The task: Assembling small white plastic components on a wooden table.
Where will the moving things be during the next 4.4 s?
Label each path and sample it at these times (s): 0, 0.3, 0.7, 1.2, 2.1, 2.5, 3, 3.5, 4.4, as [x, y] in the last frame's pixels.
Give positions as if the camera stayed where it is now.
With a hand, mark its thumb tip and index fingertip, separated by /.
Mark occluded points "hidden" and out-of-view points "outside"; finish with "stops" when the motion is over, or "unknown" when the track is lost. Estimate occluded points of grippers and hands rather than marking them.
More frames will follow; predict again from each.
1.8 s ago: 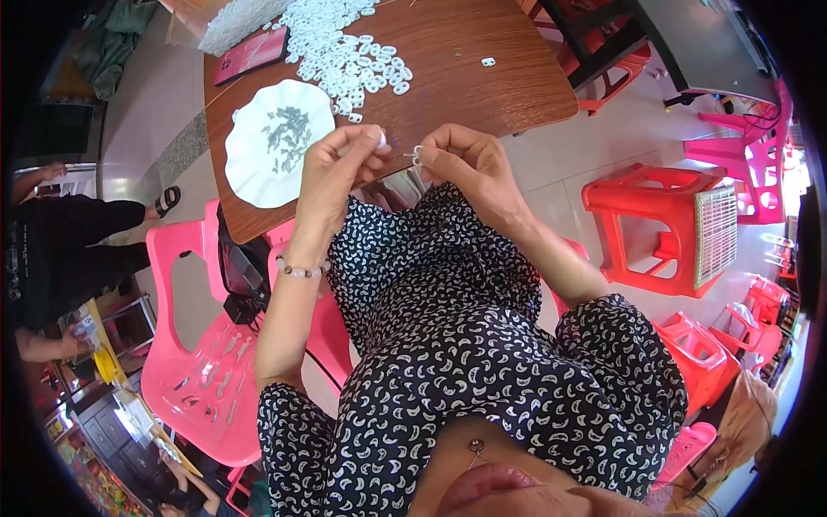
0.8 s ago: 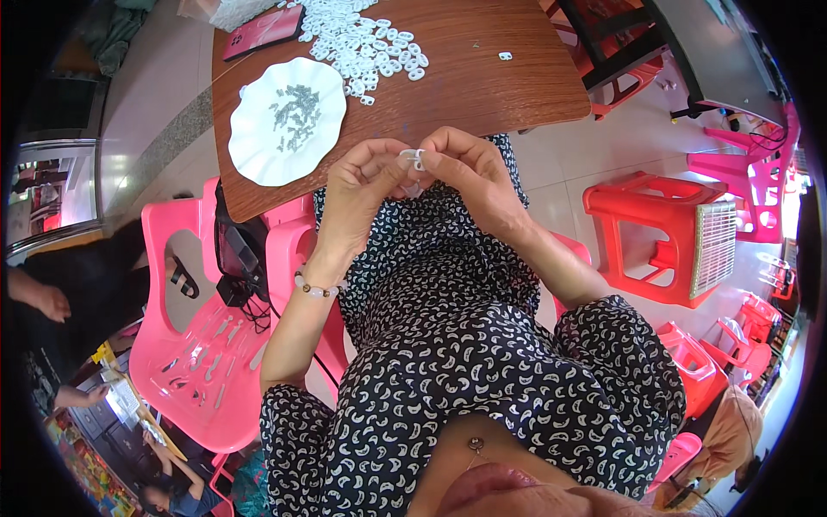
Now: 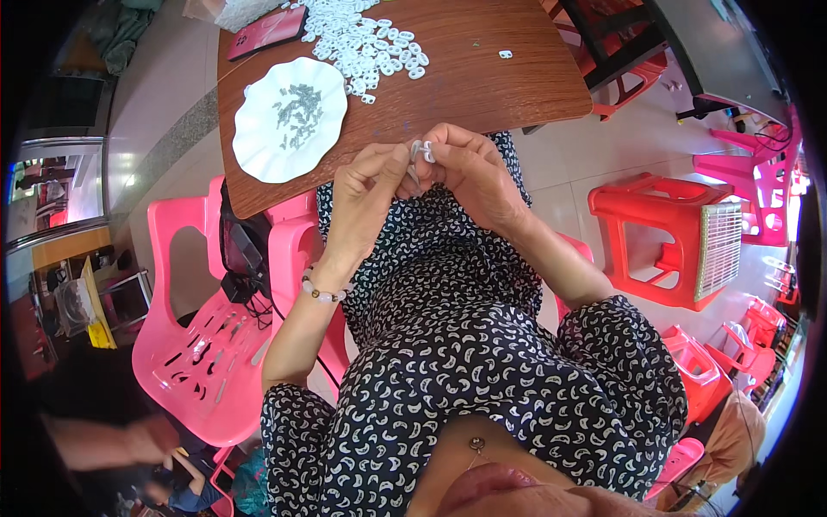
white oval plastic cap with two holes: [415, 149] [406, 157] [407, 165] [383, 168] [388, 172] [387, 172] [389, 171] [391, 176] [399, 194]
small white plastic housing: [428, 151] [420, 161] [418, 166] [411, 168] [407, 173] [408, 173] [407, 174] [405, 178] [406, 201]
left hand: [407, 155]/[421, 158] [399, 162]/[407, 157] [401, 173]/[407, 162] [370, 172]/[383, 163] [376, 179]/[384, 168] [377, 179]/[383, 167] [381, 178]/[385, 167] [385, 181]/[388, 171] [378, 197]/[395, 194]
right hand: [438, 143]/[428, 159] [430, 153]/[423, 168] [426, 157]/[421, 170] [423, 162]/[422, 178] [413, 173]/[419, 180] [413, 173]/[425, 179] [412, 174]/[425, 181] [411, 177]/[423, 183] [408, 219]/[384, 181]

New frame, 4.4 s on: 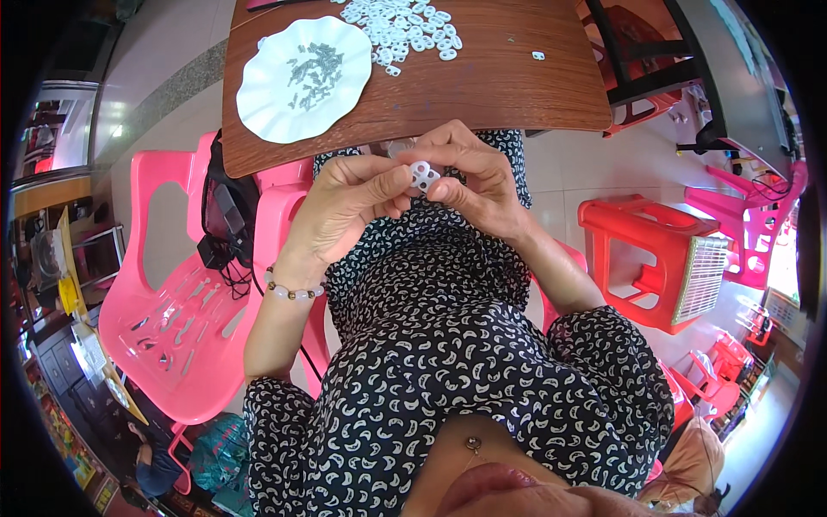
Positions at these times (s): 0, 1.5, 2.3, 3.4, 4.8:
white oval plastic cap with two holes: [420, 172] [434, 181] [436, 169] [444, 167] [419, 154]
small white plastic housing: [426, 181] [437, 187] [441, 177] [445, 171] [421, 158]
left hand: [397, 172]/[413, 172] [414, 181]/[429, 179] [416, 173]/[434, 167] [425, 171]/[442, 174] [397, 154]/[415, 162]
right hand: [428, 200]/[406, 157] [438, 208]/[407, 165] [447, 186]/[404, 161] [444, 179]/[412, 163] [426, 161]/[393, 131]

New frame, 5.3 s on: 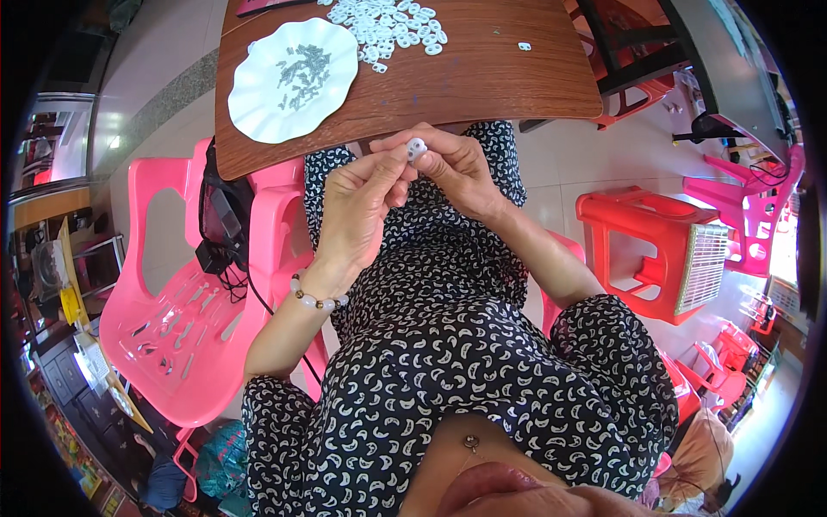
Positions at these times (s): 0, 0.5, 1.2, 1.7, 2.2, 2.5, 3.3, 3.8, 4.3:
white oval plastic cap with two holes: [416, 149] [412, 149] [411, 154] [438, 126] [426, 133] [418, 131] outside hidden hidden
small white plastic housing: [417, 153] [415, 153] [412, 157] [440, 128] [428, 134] [419, 133] outside hidden hidden
left hand: [397, 153]/[413, 158] [391, 151]/[410, 158] [388, 160]/[404, 169] [303, 171]/[326, 168] [294, 172]/[318, 173] [295, 178]/[317, 176] [285, 202]/[300, 195] [287, 205]/[302, 198] [309, 195]/[324, 190]
right hand: [421, 154]/[388, 146] [419, 156]/[385, 131] [411, 162]/[394, 149] [436, 126]/[424, 119] [426, 134]/[415, 130] [414, 135]/[406, 129] outside outside outside

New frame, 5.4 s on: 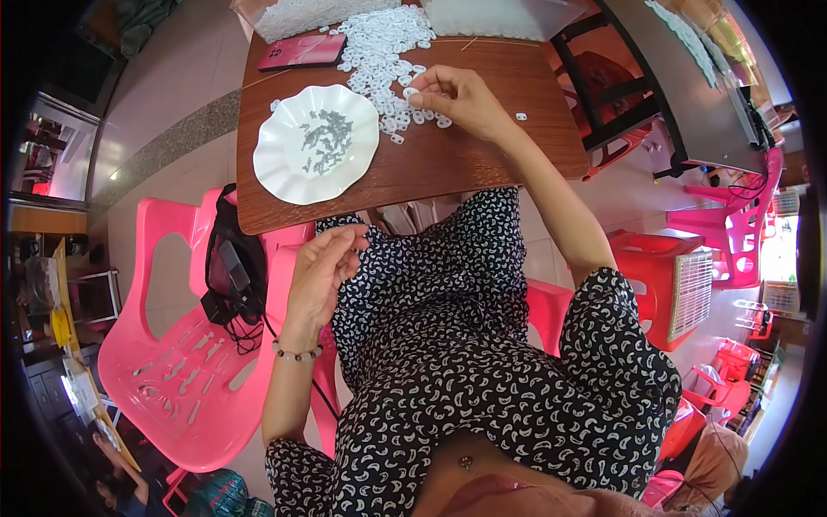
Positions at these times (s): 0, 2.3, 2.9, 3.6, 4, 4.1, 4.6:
white oval plastic cap with two holes: [411, 94] [407, 167] [413, 170] stops
small white plastic housing: hidden [445, 104] [456, 163] [448, 173] [408, 153] [378, 139] [321, 136]
left hand: [350, 232]/[364, 229] [412, 170]/[412, 157] [302, 157]/[299, 154] [310, 157]/[301, 157] [305, 133]/[312, 139] [308, 133]/[314, 137] [312, 136]/[318, 134]
right hand: [414, 103]/[417, 93] [452, 119]/[452, 114] [460, 169]/[458, 165] [452, 177]/[453, 172] [409, 156]/[403, 150] [380, 145]/[373, 140] [331, 141]/[328, 140]

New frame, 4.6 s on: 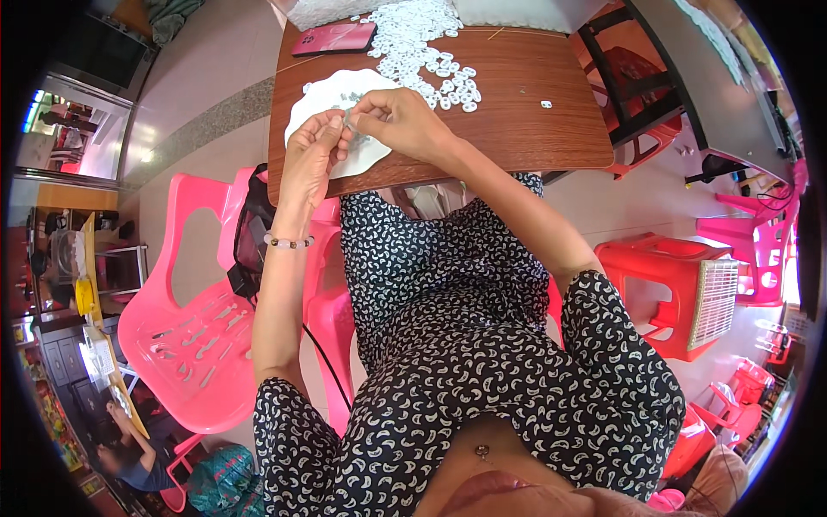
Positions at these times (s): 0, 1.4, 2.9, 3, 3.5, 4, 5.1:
small white plastic housing: [349, 118] [363, 103] [440, 168] [440, 171] [439, 176] [437, 180] [433, 186]
tiny metal pin: [342, 119] hidden [435, 177] [435, 179] [434, 181] [433, 184] [429, 189]
left hand: [340, 117]/[346, 116] [337, 124]/[341, 138] [426, 178]/[430, 180] [427, 179]/[431, 181] [427, 180]/[432, 184] [428, 184]/[430, 186] [426, 190]/[428, 193]
right hand: [359, 122]/[356, 122] [365, 106]/[372, 110] [448, 173]/[444, 173] [448, 174]/[444, 176] [450, 176]/[450, 181] [446, 180]/[450, 185] [444, 186]/[448, 195]

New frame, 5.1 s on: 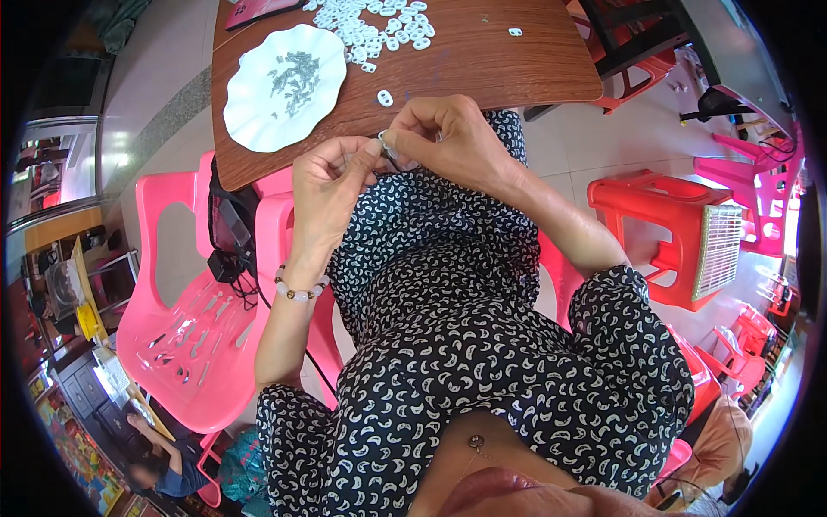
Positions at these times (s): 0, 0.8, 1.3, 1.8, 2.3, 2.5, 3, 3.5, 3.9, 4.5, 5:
small white plastic housing: [384, 138] [381, 138] [380, 140] [381, 141] [380, 138] [381, 133] [382, 134] [383, 135] [384, 131] [396, 111] [421, 78]
tiny metal pin: [381, 142] [376, 140] [376, 142] [377, 141] [376, 136] [372, 135] [376, 136] [378, 135] [373, 132] [385, 115] [410, 79]
left hand: [377, 144]/[382, 147] [365, 137]/[382, 145] [373, 142]/[379, 152] [374, 143]/[382, 158] [370, 138]/[381, 154] [356, 131]/[383, 146] [367, 138]/[378, 141] [370, 134]/[380, 138] [349, 129]/[376, 139] [369, 126]/[378, 125] [391, 105]/[380, 92]
right hand: [396, 137]/[404, 146] [393, 135]/[403, 143] [390, 138]/[400, 142] [390, 140]/[398, 145] [389, 136]/[398, 144] [391, 130]/[402, 142] [390, 131]/[399, 141] [389, 132]/[395, 138] [392, 129]/[400, 139] [406, 108]/[409, 117] [433, 77]/[433, 88]

